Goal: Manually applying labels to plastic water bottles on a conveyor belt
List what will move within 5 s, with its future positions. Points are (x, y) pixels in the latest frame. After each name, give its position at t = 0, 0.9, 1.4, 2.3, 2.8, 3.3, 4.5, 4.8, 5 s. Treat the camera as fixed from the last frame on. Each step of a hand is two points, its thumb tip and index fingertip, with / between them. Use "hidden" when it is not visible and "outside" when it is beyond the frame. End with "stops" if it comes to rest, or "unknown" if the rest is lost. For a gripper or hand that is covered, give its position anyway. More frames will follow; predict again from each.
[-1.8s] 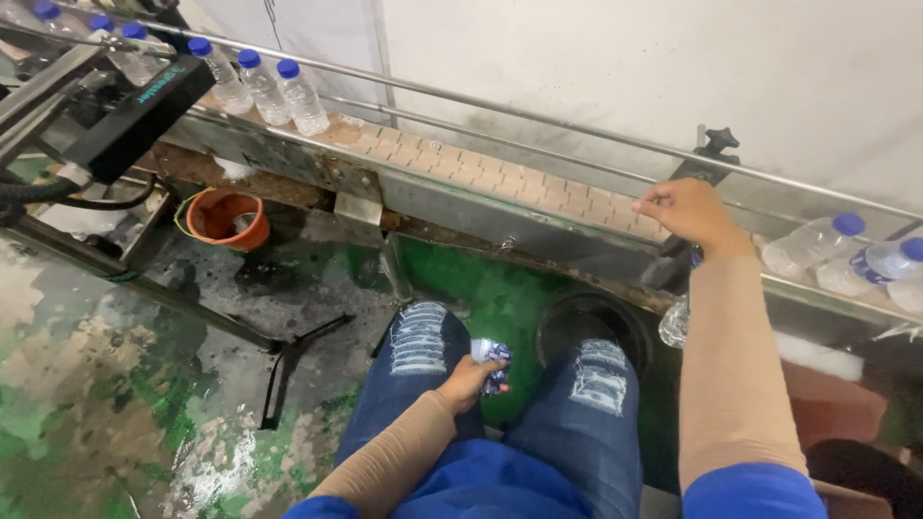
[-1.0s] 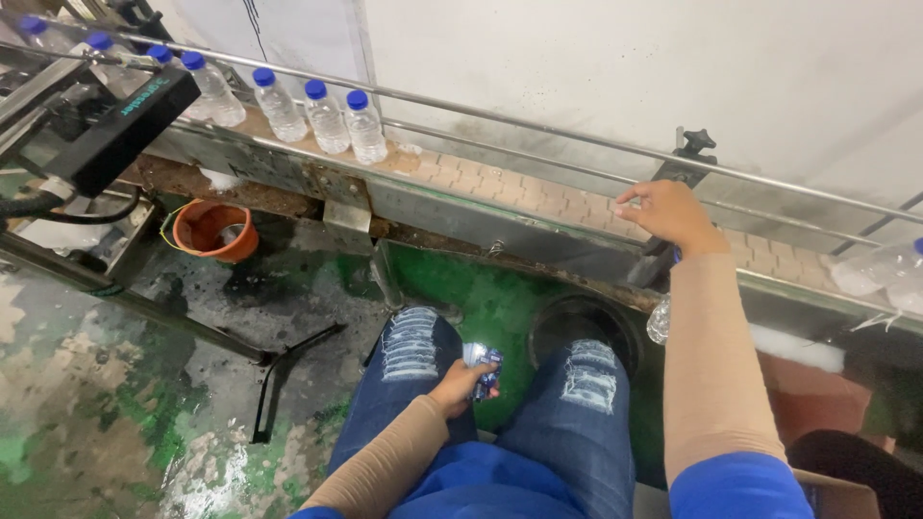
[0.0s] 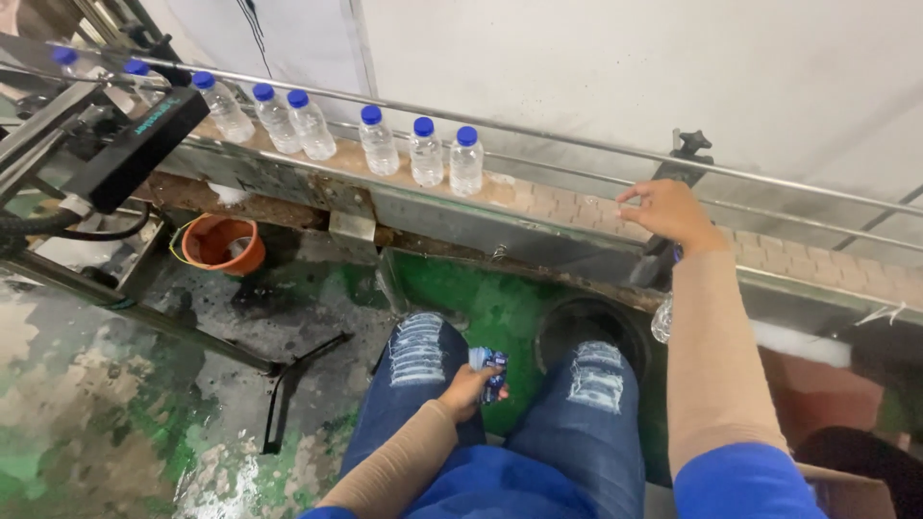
bunch of blue labels: (490, 372) (472, 365) (481, 374) (477, 364) (470, 365) (476, 371) (467, 361) (467, 366) (471, 371)
blue sleeve label: hidden (486, 359) (523, 135) outside stops
blue sleeve label: hidden hidden hidden hidden (495, 291) (542, 157) (700, 213) (745, 229) (745, 229)
blue sleeve label: hidden hidden hidden hidden hidden hidden hidden (595, 214) (605, 151)
left hand: (502, 368)/(502, 372) (483, 352)/(489, 358) (487, 367)/(496, 360) (494, 361)/(491, 358) (474, 346)/(486, 352) (484, 359)/(493, 356) (474, 350)/(478, 351) (479, 353)/(482, 361) (477, 349)/(484, 366)
right hand: (618, 211)/(620, 198) (504, 352)/(500, 353) (526, 155)/(527, 161) (522, 239)/(528, 207) (497, 281)/(489, 284) (542, 171)/(526, 142) (482, 360)/(484, 356) (544, 223)/(546, 242) (567, 157)/(567, 160)

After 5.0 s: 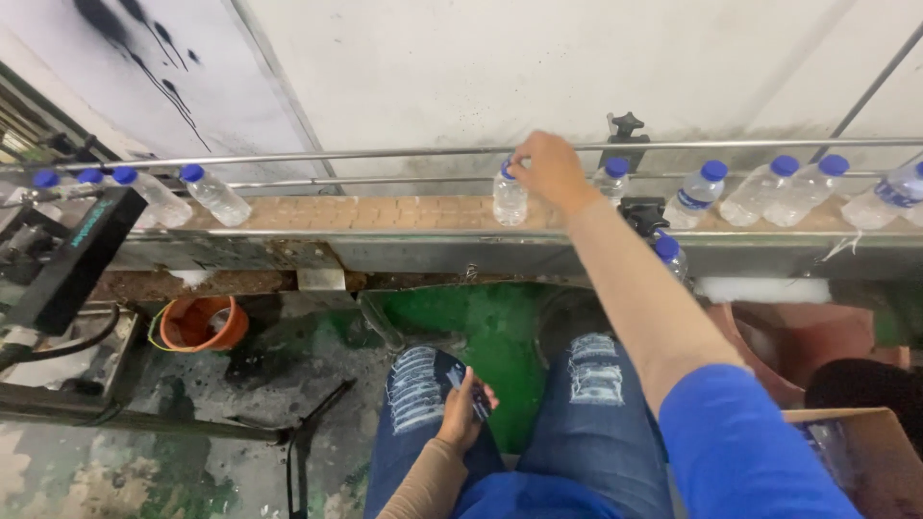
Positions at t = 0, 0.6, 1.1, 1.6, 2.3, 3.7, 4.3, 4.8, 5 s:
blue sleeve label: (509, 172) (580, 200) (654, 202) (799, 205) (799, 205) hidden hidden hidden hidden
blue sleeve label: hidden hidden hidden hidden hidden hidden (438, 181) (466, 183) (497, 205)
left hand: (470, 368)/(482, 383) (476, 385)/(481, 369) (487, 377)/(486, 376) (481, 373)/(485, 374) (496, 387)/(503, 383) (472, 372)/(465, 363) (492, 386)/(492, 372) (494, 391)/(506, 375) (500, 388)/(504, 377)
right hand: (507, 166)/(509, 168) (575, 212)/(596, 192) (559, 194)/(561, 172) (484, 372)/(483, 377) (492, 438)/(468, 372) (454, 367)/(459, 335) (426, 190)/(427, 196) (480, 175)/(477, 179) (494, 211)/(496, 197)

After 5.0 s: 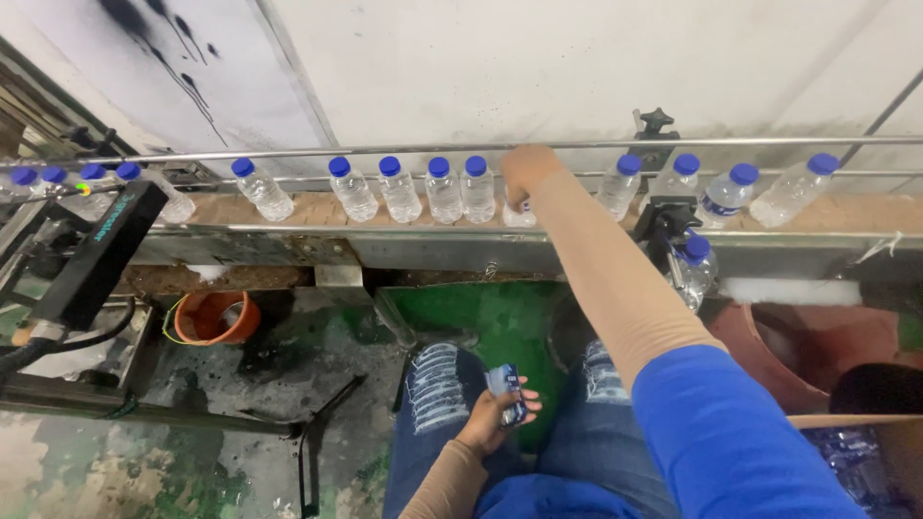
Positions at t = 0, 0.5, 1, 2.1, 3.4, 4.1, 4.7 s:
bunch of blue labels: (506, 394) (475, 383) (488, 389) (481, 385) (478, 383) (483, 385) (491, 381)
blue sleeve label: (521, 206) (576, 210) (576, 210) (576, 210) (576, 210) hidden hidden
blue sleeve label: hidden hidden (526, 180) outside outside outside hidden
blue sleeve label: hidden hidden hidden (533, 389) (849, 203) stops
blue sleeve label: hidden hidden hidden hidden hidden (488, 159) (565, 184)
left hand: (522, 393)/(525, 381) (488, 374)/(483, 370) (498, 372)/(504, 390) (485, 373)/(489, 369) (495, 373)/(489, 367) (496, 369)/(497, 384) (502, 379)/(498, 373)
right hand: (519, 213)/(521, 198) (484, 383)/(487, 362) (495, 184)/(496, 177) (493, 386)/(498, 384) (493, 365)/(489, 332) (480, 169)/(483, 175) (550, 226)/(537, 164)

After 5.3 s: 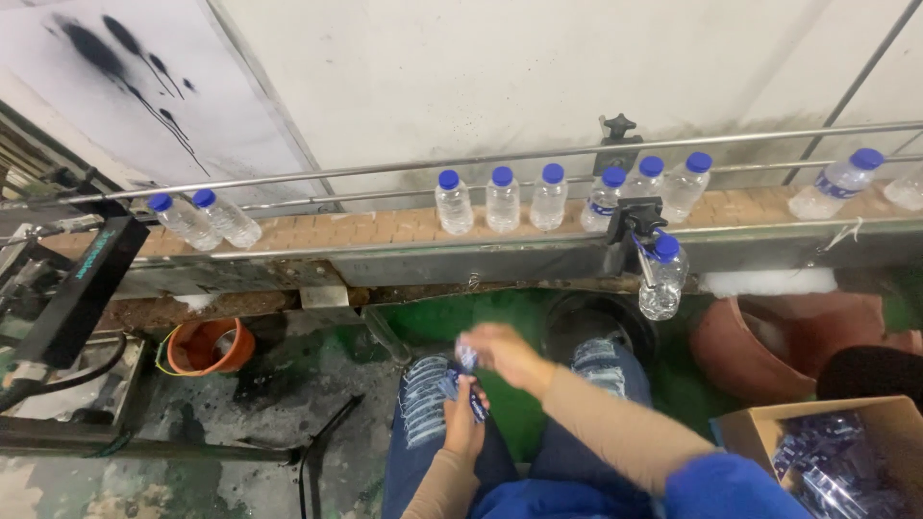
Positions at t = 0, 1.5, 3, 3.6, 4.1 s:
bunch of blue labels: (464, 392) (485, 390) stops
blue sleeve label: (466, 353) hidden (807, 191) hidden hidden
left hand: (463, 375)/(474, 378) (501, 386)/(499, 382) stops
right hand: (462, 340)/(458, 342) (507, 384)/(498, 374) (523, 376)/(514, 376) stops

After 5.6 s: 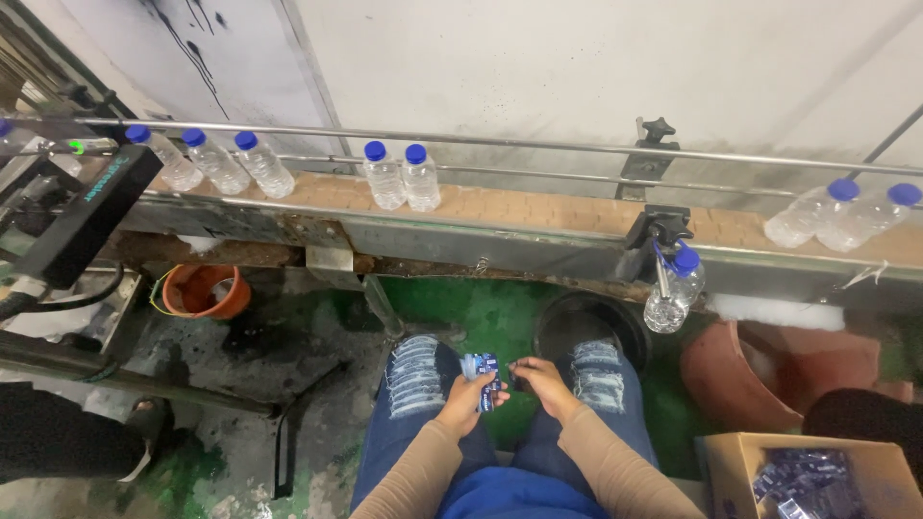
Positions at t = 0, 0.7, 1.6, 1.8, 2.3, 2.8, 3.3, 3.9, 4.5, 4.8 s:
bunch of blue labels: (482, 378) (482, 377) (471, 373) (459, 370) (473, 373) (480, 371) (467, 369) (468, 372) (480, 371) (481, 371)
blue sleeve label: (516, 376) (509, 194) (611, 213) (611, 213) (611, 213) (611, 213) (611, 213) (611, 213) hidden hidden
blue sleeve label: hidden hidden hidden (463, 359) (450, 188) (481, 180) (639, 209) stops
blue sleeve label: hidden hidden hidden hidden hidden hidden hidden (472, 297) (454, 165) (505, 204)
left hand: (495, 372)/(497, 371) (494, 372)/(493, 372) (484, 361)/(485, 361) (464, 354)/(472, 355) (478, 371)/(483, 355) (490, 372)/(497, 362) (483, 361)/(480, 359) (474, 357)/(484, 360) (493, 368)/(495, 366) (493, 370)/(495, 368)
right hand: (512, 368)/(508, 367) (503, 194)/(502, 185) (493, 293)/(495, 271) (476, 363)/(480, 350) (467, 198)/(469, 202) (509, 192)/(500, 173) (493, 279)/(495, 252) (483, 294)/(482, 294) (467, 175)/(454, 139) (512, 207)/(517, 197)

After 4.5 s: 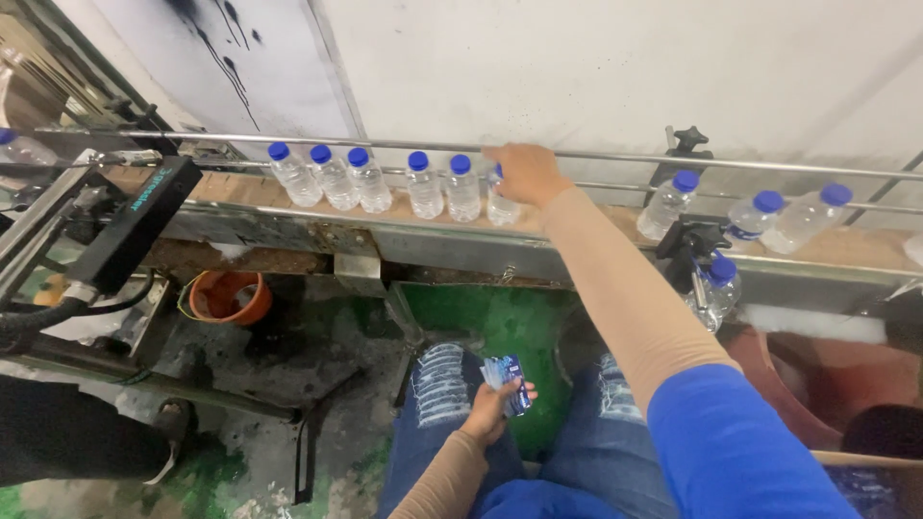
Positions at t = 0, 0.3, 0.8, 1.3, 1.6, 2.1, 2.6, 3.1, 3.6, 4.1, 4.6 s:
bunch of blue labels: (506, 382) (507, 383) (484, 383) (491, 384) (498, 382) (499, 383) (493, 386) (501, 391) stops
blue sleeve label: (498, 182) (544, 218) outside outside outside outside outside outside outside hidden hidden
blue sleeve label: hidden hidden hidden (569, 182) (570, 173) (707, 201) outside stops
blue sleeve label: hidden hidden hidden hidden hidden hidden (534, 374) (673, 180) (733, 205) (821, 240) (821, 240)
left hand: (519, 379)/(521, 378) (519, 381)/(521, 379) (490, 368)/(497, 369) (497, 382)/(503, 368) (510, 384)/(516, 372) (514, 383)/(513, 378) (498, 375)/(505, 370) (515, 381)/(514, 385) (504, 387)/(508, 374) (520, 383)/(518, 379) (522, 379)/(521, 390)
right hand: (496, 187)/(483, 152) (541, 218)/(545, 209) (503, 375)/(505, 370) (506, 189)/(504, 187) (532, 180)/(526, 145) (586, 238)/(584, 182) (511, 381)/(514, 385) (631, 189)/(625, 161) (629, 202)/(650, 145) (523, 387)/(529, 377) (547, 364)/(548, 368)

